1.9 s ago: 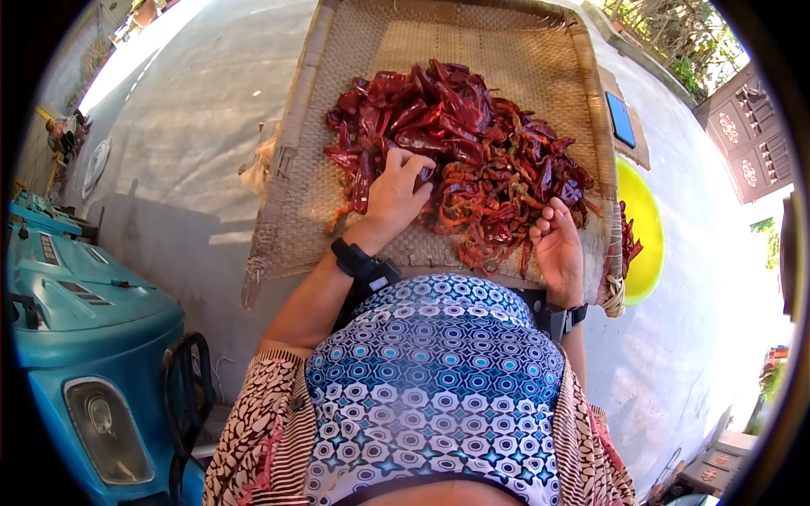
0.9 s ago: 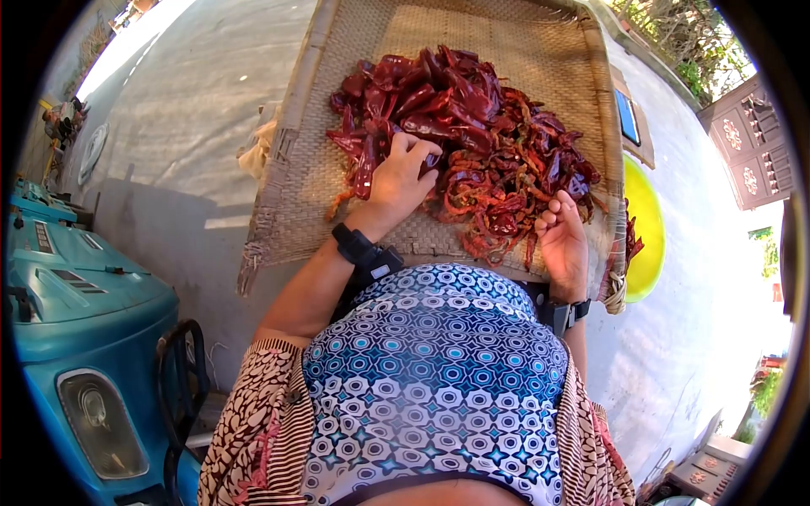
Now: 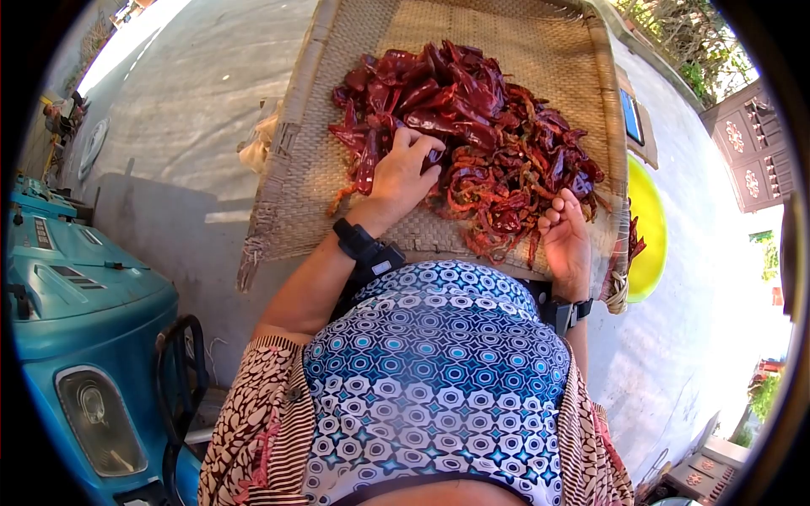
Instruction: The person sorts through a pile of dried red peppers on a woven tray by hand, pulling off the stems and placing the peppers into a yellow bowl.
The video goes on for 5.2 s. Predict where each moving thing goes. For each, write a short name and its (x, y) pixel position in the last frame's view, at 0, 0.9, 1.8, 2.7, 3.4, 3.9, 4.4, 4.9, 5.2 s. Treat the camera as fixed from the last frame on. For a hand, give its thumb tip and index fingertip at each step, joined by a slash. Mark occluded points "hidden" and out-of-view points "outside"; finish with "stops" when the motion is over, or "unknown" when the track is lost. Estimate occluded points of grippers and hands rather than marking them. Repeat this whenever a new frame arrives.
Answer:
dark red dried pepper: (433, 157) (431, 158) (426, 154) (479, 191) (508, 208) (509, 202) (515, 209) (530, 200) (588, 173)
left hand: (435, 168)/(438, 149) (435, 171)/(437, 150) (429, 147)/(433, 138) (487, 194)/(500, 187) (488, 198)/(501, 199) (487, 196)/(499, 196) (493, 205)/(502, 202) (482, 209)/(493, 190) (476, 218)/(494, 192)

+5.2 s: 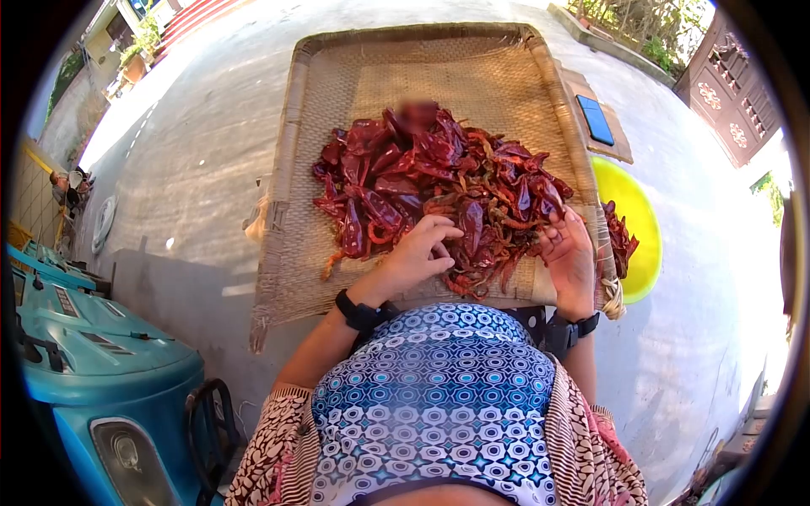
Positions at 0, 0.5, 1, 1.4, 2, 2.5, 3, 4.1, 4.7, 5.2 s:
left hand: (450, 262)/(462, 235) (451, 264)/(463, 229) (449, 257)/(457, 232) (448, 258)/(454, 236) (446, 254)/(452, 236) (443, 249)/(448, 235) (440, 246)/(447, 234) (438, 242)/(445, 231) stops
right hand: (574, 216)/(566, 208) (579, 220)/(572, 208) (539, 233)/(545, 216) (543, 230)/(552, 212) (537, 230)/(538, 218) (538, 231)/(536, 222) (544, 229)/(541, 222) (534, 232)/(532, 225) stops

